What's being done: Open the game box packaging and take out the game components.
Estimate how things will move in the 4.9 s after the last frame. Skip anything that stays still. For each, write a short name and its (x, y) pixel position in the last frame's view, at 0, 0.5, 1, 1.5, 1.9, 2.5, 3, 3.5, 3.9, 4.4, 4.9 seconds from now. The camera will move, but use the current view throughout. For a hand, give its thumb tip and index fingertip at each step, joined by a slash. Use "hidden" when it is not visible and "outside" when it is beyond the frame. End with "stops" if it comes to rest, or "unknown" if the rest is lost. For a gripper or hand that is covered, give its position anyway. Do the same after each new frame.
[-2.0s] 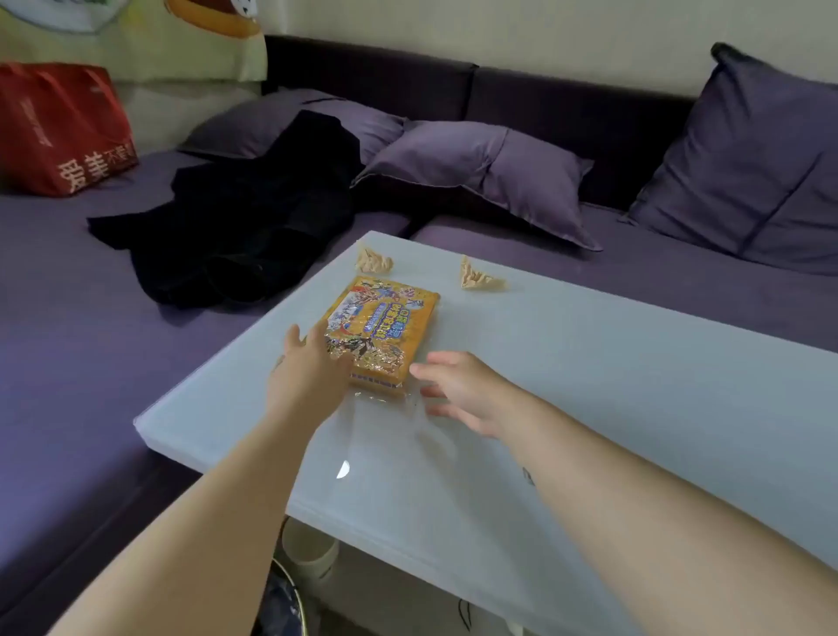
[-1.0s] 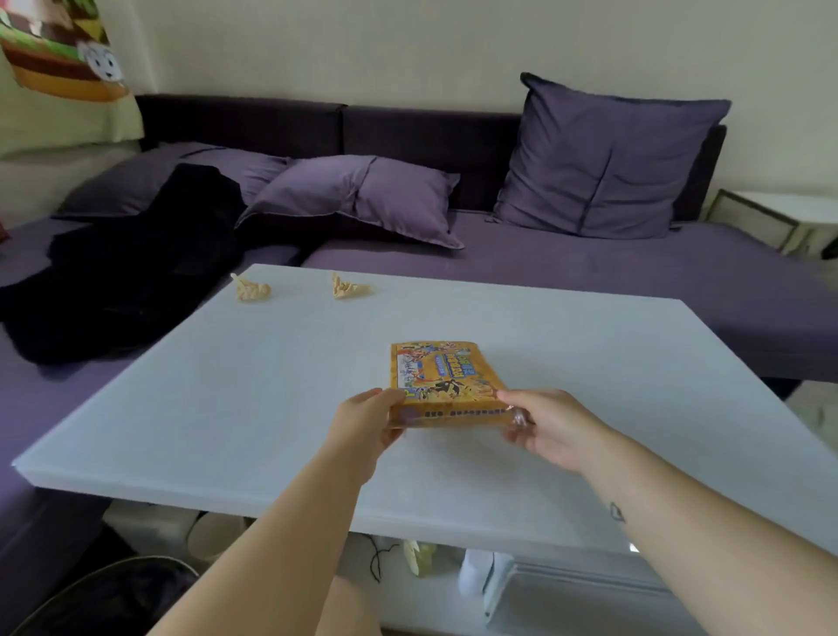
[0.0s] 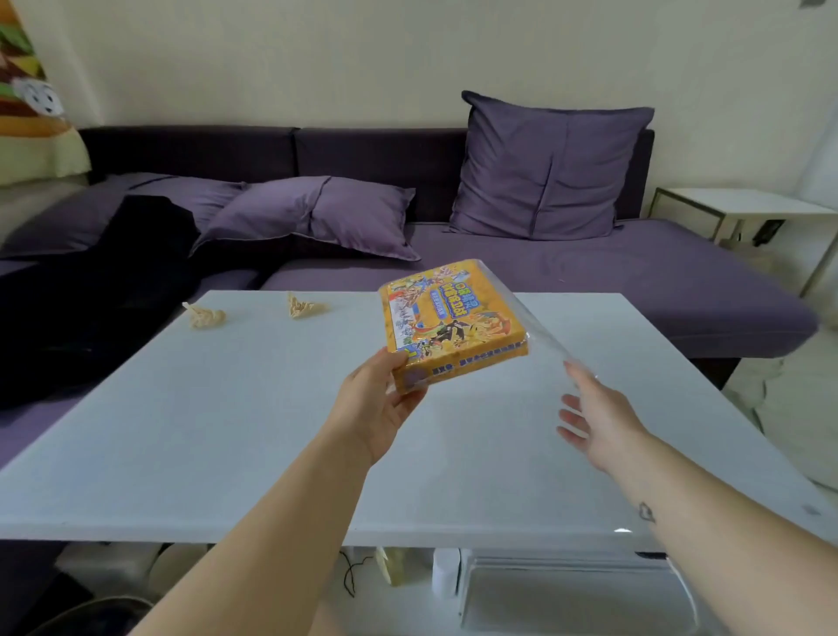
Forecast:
orange game box: (452, 321) (398, 407) (392, 411) (402, 416) (415, 402) (414, 410) (423, 412) (433, 417) (426, 421) (461, 410) (497, 392)
clear plastic bag: (482, 328) (461, 413) (450, 412) (454, 421) (451, 412) (457, 414) (463, 414) (472, 422) (451, 423) (410, 423) (345, 427)
left hand: (407, 357)/(413, 350) (352, 434)/(353, 418) (311, 425)/(324, 430) (340, 422)/(344, 437) (339, 411)/(348, 416) (341, 406)/(351, 407) (348, 416)/(354, 416) (370, 390)/(371, 404) (346, 393)/(347, 414) (325, 396)/(314, 420) (229, 421)/(231, 411)
right hand: (563, 358)/(563, 378) (561, 369)/(544, 394) (537, 395)/(521, 407) (503, 426)/(498, 424) (459, 434)/(454, 428) (452, 432)/(439, 432) (443, 428)/(440, 428) (469, 433)/(458, 426) (458, 408)/(457, 424) (488, 391)/(483, 393) (533, 374)/(521, 382)

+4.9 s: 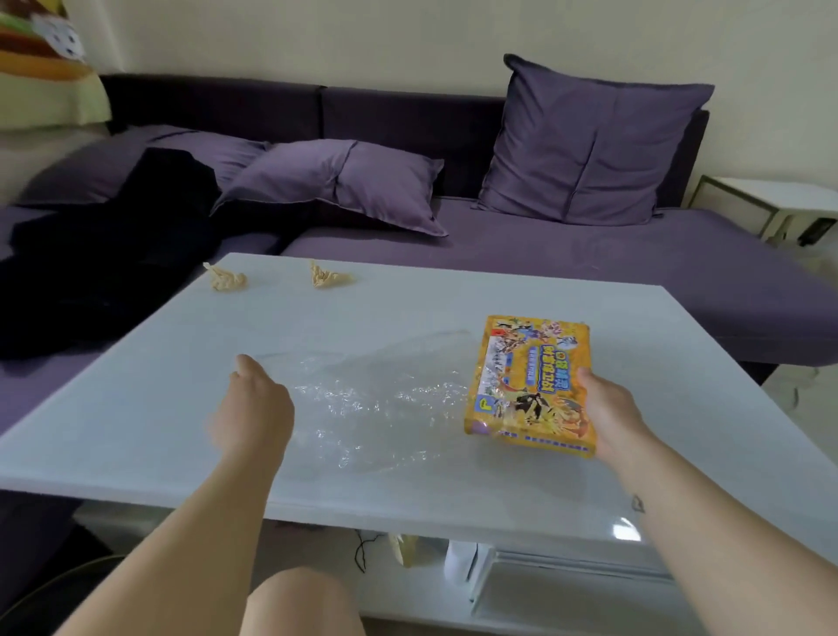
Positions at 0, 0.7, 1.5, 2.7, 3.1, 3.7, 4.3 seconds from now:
orange game box: (533, 383) (327, 389) (297, 384) (411, 398) (429, 396) (462, 379) (458, 393)
clear plastic bag: (369, 407) (134, 369) (69, 365) stops
left hand: (251, 392)/(253, 382) (145, 403)/(127, 393) (128, 408)/(144, 383) (338, 379)/(356, 390) (344, 383)/(375, 387) (358, 357)/(373, 360) (378, 392)/(390, 412)
right hand: (574, 367)/(560, 375) (385, 359)/(372, 383) (348, 357)/(335, 369) (460, 376)/(448, 387) (480, 368)/(464, 381) (521, 355)/(494, 380) (513, 357)/(489, 375)

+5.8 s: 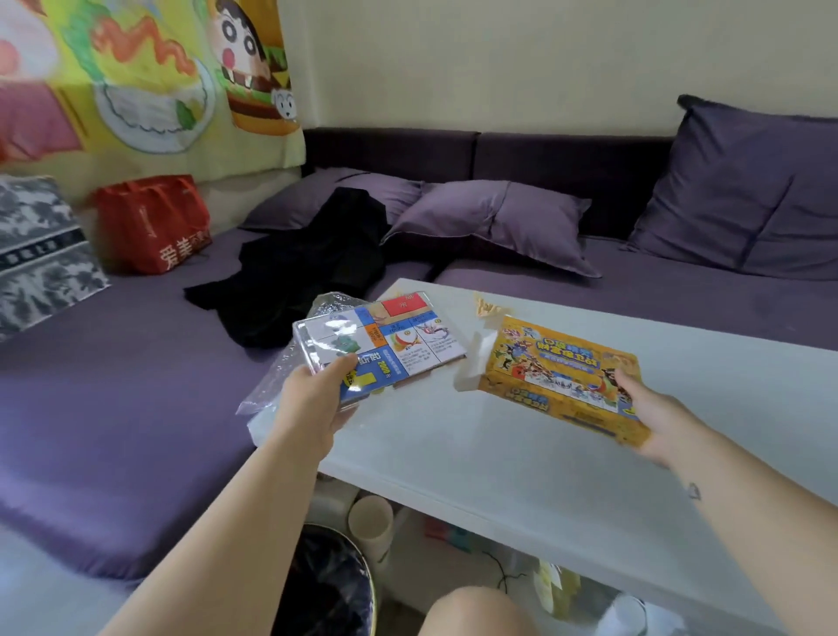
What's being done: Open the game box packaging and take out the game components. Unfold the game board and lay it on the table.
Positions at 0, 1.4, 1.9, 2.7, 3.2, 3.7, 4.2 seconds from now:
orange game box: (563, 376) (360, 356) stops
colorful folding paper game board: (382, 344) (443, 398) (450, 399) (448, 382) (481, 337) (646, 315) outside
clear plastic tray with game pieces: (380, 357) (441, 411) (450, 411) (448, 402) (466, 399) stops
left hand: (355, 353)/(347, 354) (421, 407)/(411, 413) (455, 427)/(424, 418) (450, 410)/(441, 412) (468, 394)/(432, 335) (611, 277)/(635, 276) (773, 222)/(804, 251)
right hand: (608, 370)/(603, 389) (498, 393)/(498, 375) (499, 383)/(504, 373) (479, 387)/(476, 386) (505, 324)/(507, 332) (722, 220)/(700, 242) outside

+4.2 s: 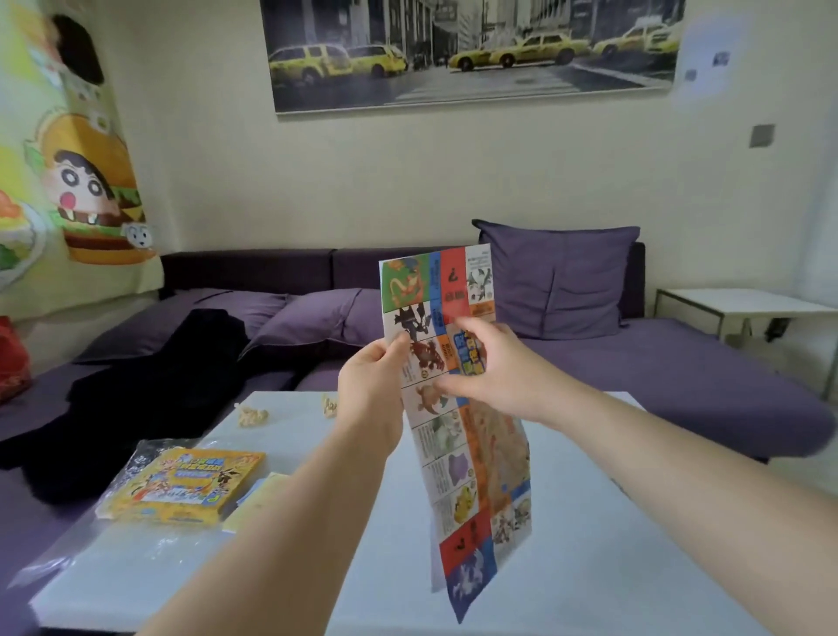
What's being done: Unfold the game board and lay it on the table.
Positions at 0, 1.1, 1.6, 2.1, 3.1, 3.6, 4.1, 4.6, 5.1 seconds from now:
colorful folding paper game board: (458, 413) (456, 396) (462, 374) (469, 462) (481, 371) (496, 454) (479, 470) (480, 465) (476, 461)
left hand: (405, 336)/(418, 352) (460, 342)/(469, 312) (455, 335)/(469, 318) (395, 406)/(348, 361) (396, 389)/(409, 385) (409, 440)/(411, 446) (445, 485)/(432, 458) stops
right hand: (428, 374)/(446, 309) (450, 363)/(428, 319) (454, 347)/(420, 315) (528, 328)/(535, 291) (541, 295)/(570, 278) (519, 473)/(506, 438) (496, 504)/(497, 469) (499, 499)/(515, 463) (496, 496)/(511, 460)

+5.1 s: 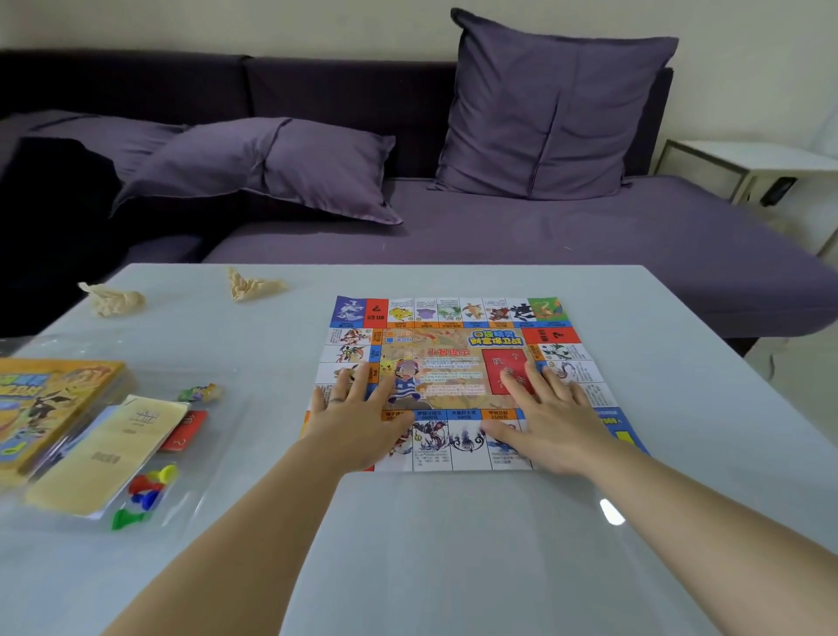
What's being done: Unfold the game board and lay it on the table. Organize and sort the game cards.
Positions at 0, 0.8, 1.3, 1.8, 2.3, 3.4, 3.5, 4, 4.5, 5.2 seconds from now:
clear plastic tray with game pieces: (147, 459) (147, 459) (128, 467) (164, 463) (160, 460) (119, 467) stops
pale yellow paper sheet: (109, 454) (109, 454) (108, 447) (130, 452) outside outside outside stops
left hand: (412, 409)/(392, 370) (106, 441)/(111, 401) (116, 489)/(78, 440) (153, 484)/(127, 428) outside outside outside/(7, 460) (143, 432)/(159, 414) (157, 428)/(167, 383) (163, 433)/(178, 388)
right hand: (484, 420)/(503, 365) (215, 436)/(239, 403) (125, 488)/(162, 417) (166, 480)/(202, 416) (176, 470)/(207, 414) (143, 534)/(155, 453) (150, 532)/(157, 454) (187, 408)/(194, 396) (191, 438)/(228, 403) (178, 449)/(218, 409)

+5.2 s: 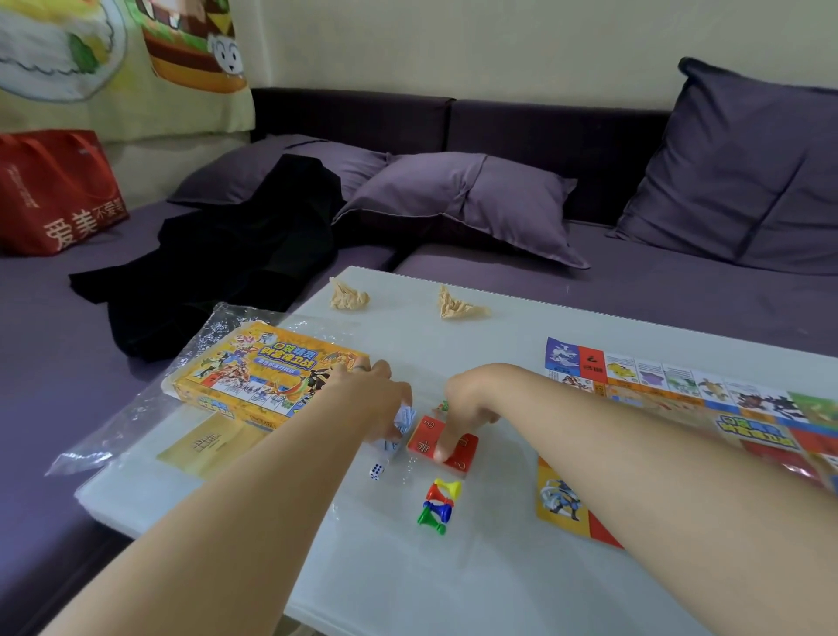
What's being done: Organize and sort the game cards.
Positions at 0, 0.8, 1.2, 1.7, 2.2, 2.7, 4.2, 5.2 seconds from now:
stack of red and yellow cards: (443, 445) (468, 422) (467, 416) (503, 408) (534, 608) (533, 601) stops
stack of blue play money: (397, 426) (392, 424) (396, 422) (388, 416) (388, 416) (388, 416) (384, 419) (344, 419)
left hand: (404, 432)/(413, 392) (389, 441)/(410, 394) (380, 445)/(404, 394) (379, 419)/(408, 359) (495, 589)/(519, 506) (382, 407)/(398, 383) (380, 428)/(385, 399) (348, 440)/(347, 413)
right hand: (430, 455)/(457, 425) (458, 422)/(454, 425) (450, 414)/(454, 405) (493, 402)/(480, 388) (524, 595)/(525, 553) (450, 428)/(456, 409) (433, 409)/(433, 397) (373, 444)/(402, 404)

